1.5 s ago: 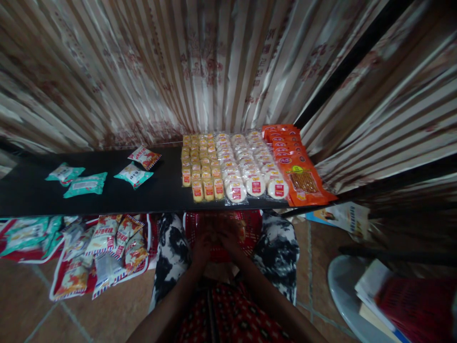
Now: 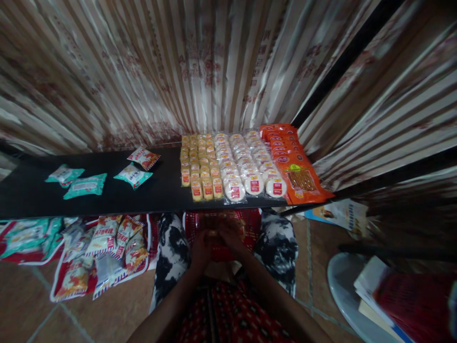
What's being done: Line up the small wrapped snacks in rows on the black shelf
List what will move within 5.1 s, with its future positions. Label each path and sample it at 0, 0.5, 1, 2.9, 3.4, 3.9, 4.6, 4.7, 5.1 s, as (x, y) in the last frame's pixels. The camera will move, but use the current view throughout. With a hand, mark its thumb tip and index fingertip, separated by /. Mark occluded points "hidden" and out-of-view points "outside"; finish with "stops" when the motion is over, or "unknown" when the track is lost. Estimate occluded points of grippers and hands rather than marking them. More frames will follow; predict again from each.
small yellow wrapped snack with red label: (212, 232) (212, 232) (209, 232) (207, 233) (206, 234) (208, 234) (208, 229) (207, 229) (202, 226)

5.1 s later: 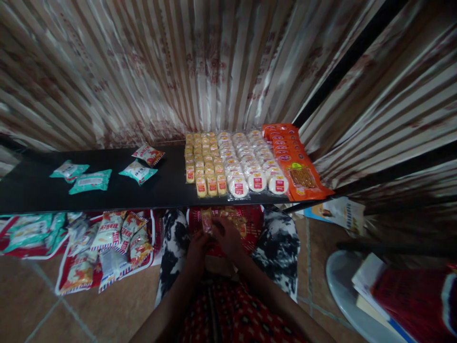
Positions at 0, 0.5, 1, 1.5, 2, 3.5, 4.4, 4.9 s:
small yellow wrapped snack with red label: (207, 221) (200, 215) (195, 211) (192, 207) (190, 200) (189, 189) (188, 181) (190, 182)
left hand: (211, 235)/(211, 230) (201, 227)/(202, 224) (195, 223)/(193, 219) (193, 217)/(190, 214) (189, 210)/(188, 209) (187, 196)/(185, 194) (187, 189)/(185, 188) (187, 188)/(186, 187)
right hand: (214, 226)/(211, 221) (208, 222)/(204, 216) (203, 217)/(199, 212) (198, 212)/(195, 209) (199, 209)/(194, 204) (192, 201)/(191, 189) (184, 202)/(187, 186) unknown

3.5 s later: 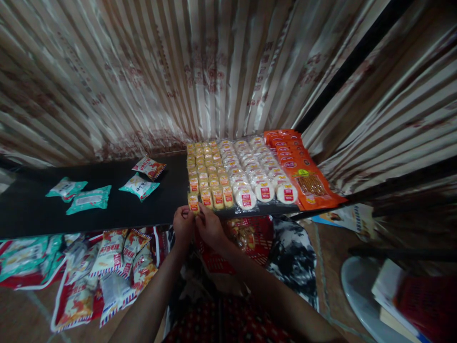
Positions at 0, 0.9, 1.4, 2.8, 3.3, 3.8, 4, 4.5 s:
small yellow wrapped snack with red label: (193, 204) (192, 195) stops
left hand: (191, 212)/(189, 209) (192, 203)/(189, 202) (191, 202)/(190, 201) (192, 202)/(192, 198) (192, 202)/(191, 194) stops
right hand: (198, 217)/(196, 203) (189, 217)/(191, 200) unknown

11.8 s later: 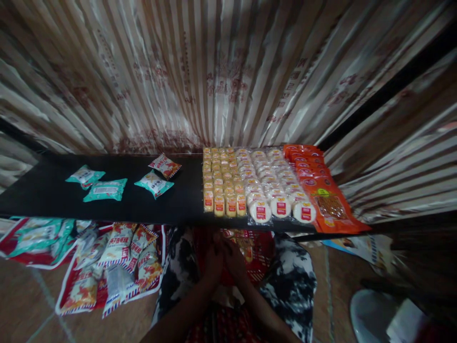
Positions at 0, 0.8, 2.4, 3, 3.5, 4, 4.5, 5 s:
small yellow wrapped snack with red label: (217, 238) (216, 242) (210, 241) (207, 241) (204, 239) stops
right hand: (223, 244)/(219, 240) (225, 250)/(218, 244) (223, 248)/(217, 244) (220, 247)/(213, 242) (215, 247)/(207, 245) stops

